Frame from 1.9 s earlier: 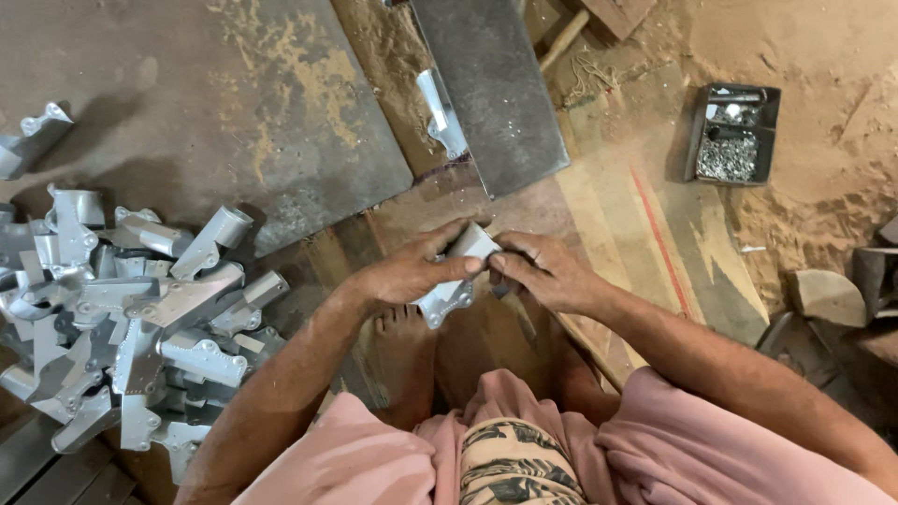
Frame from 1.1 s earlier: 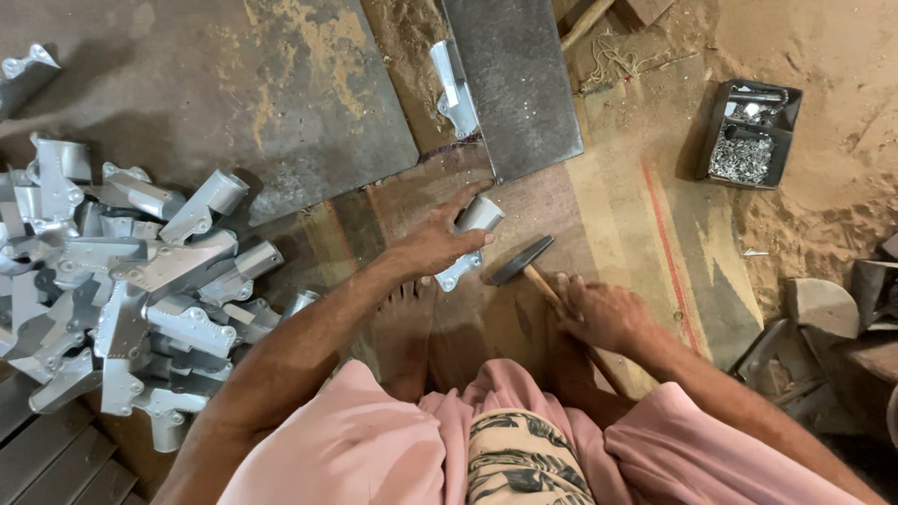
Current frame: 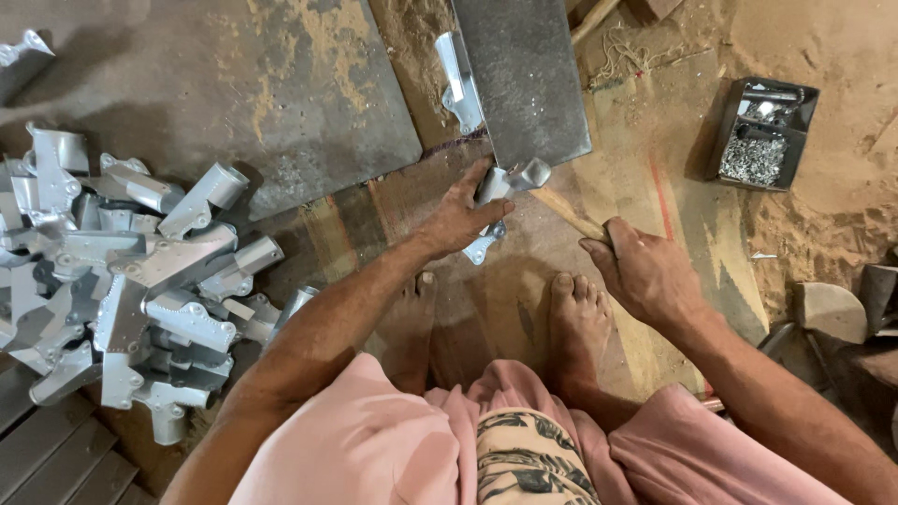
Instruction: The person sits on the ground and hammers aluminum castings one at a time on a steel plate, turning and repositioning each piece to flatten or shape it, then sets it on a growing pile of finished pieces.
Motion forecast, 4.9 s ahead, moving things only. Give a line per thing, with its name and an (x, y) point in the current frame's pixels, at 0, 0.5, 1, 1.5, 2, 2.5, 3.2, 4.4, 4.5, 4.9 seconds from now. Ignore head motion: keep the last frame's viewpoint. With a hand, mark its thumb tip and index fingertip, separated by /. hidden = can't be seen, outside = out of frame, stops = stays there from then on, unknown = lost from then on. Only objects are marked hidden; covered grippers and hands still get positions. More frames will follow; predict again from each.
silver metal socket bracket: (488, 213) (489, 210) (488, 207) (484, 204) (481, 202) (480, 201) (337, 201) (324, 196) (281, 193) (203, 170)
steel hammer with wooden handle: (582, 224) (595, 227) (596, 200) (726, 172) (645, 262) (596, 216) (587, 316) (564, 308) stops
left hand: (513, 205)/(487, 158) (507, 207)/(489, 162) (516, 198)/(488, 144) (507, 202)/(486, 158) (520, 191)/(497, 129) (513, 191)/(491, 136) (358, 170)/(353, 149) (331, 170)/(308, 128) (292, 176)/(252, 134) (289, 110)/(257, 65)
right hand: (592, 252)/(620, 248) (593, 247)/(617, 241) (616, 236)/(616, 239) (665, 206)/(650, 210) (607, 234)/(613, 234) (592, 219)/(606, 209) (580, 306)/(584, 303) unknown

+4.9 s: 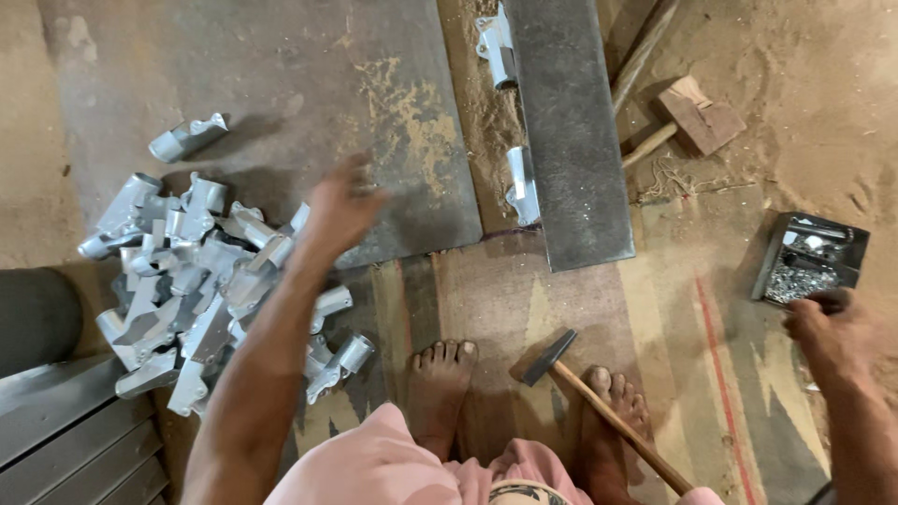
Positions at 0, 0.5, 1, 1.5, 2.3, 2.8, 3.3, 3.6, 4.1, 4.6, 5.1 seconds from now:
silver metal socket bracket: (522, 187) (511, 183) (446, 184) (453, 256) (520, 337) (521, 319) (529, 303) (531, 301) (533, 299) (529, 295) (530, 291)
steel hammer with wooden handle: (600, 408) (600, 408) (600, 408) (600, 408) (600, 408) (592, 398) (608, 387) (631, 338) (637, 337) (610, 314) (723, 366)
left hand: (385, 196)/(369, 161) (512, 184)/(500, 151) (451, 202)/(434, 179) (465, 234)/(465, 207) (539, 346)/(549, 291) (535, 325)/(537, 271) (551, 303)/(537, 257) (549, 301)/(537, 257) (551, 300)/(541, 254) (549, 298)/(540, 253) (553, 292)/(546, 244)
right hand: (795, 292)/(788, 296) (667, 318)/(661, 316) (560, 278)/(567, 273) (578, 280)/(580, 274) (552, 334)/(551, 330) (602, 423)/(621, 389) (630, 414)/(646, 417) (653, 381)/(666, 387) (640, 359)/(659, 355) (634, 353)/(658, 351) (643, 339)/(664, 330)

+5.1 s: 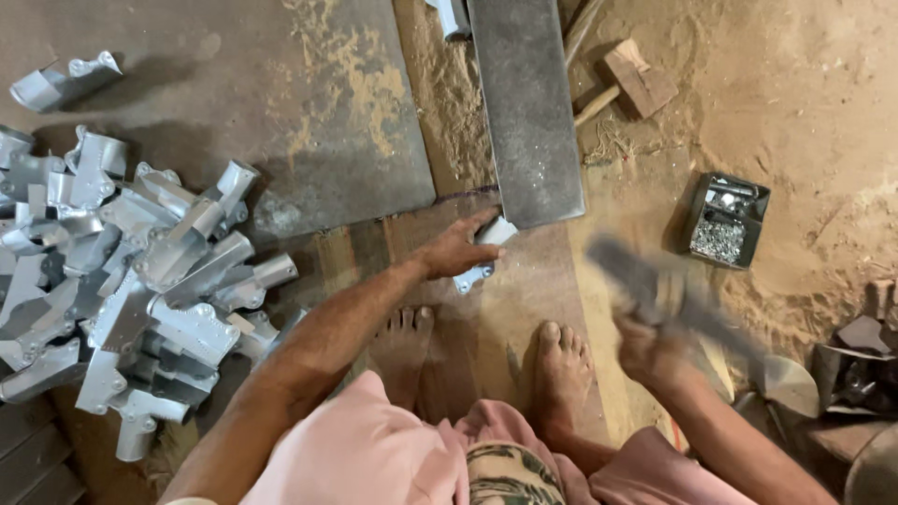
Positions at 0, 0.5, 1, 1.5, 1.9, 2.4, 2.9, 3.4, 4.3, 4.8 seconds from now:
silver metal socket bracket: (483, 252) (482, 251) (481, 250) (302, 257) (136, 263) stops
silver metal socket bracket: (450, 17) (450, 17) (450, 17) (450, 17) (450, 17) outside (454, 36) (425, 229) (527, 294) (490, 276)
steel hammer with wooden handle: (665, 309) (599, 291) (585, 280) (536, 333) (536, 333) (536, 333) (536, 333) (536, 333) (536, 333) (546, 340)
left hand: (508, 251)/(498, 205) (508, 250)/(501, 204) (506, 251)/(501, 198) (198, 238)/(148, 182) (436, 92)/(439, 48) (442, 10)/outside (366, 56)/(345, 13) (387, 205)/(405, 208) (504, 300)/(510, 249) (490, 286)/(495, 230)
right hand: (593, 290)/(609, 282) (598, 288)/(610, 279) (599, 296)/(611, 293) (587, 323)/(591, 344) (604, 331)/(590, 328) (613, 344)/(608, 342) (578, 304)/(580, 298) (511, 236)/(521, 227) (514, 291)/(509, 294) (547, 347)/(555, 328)

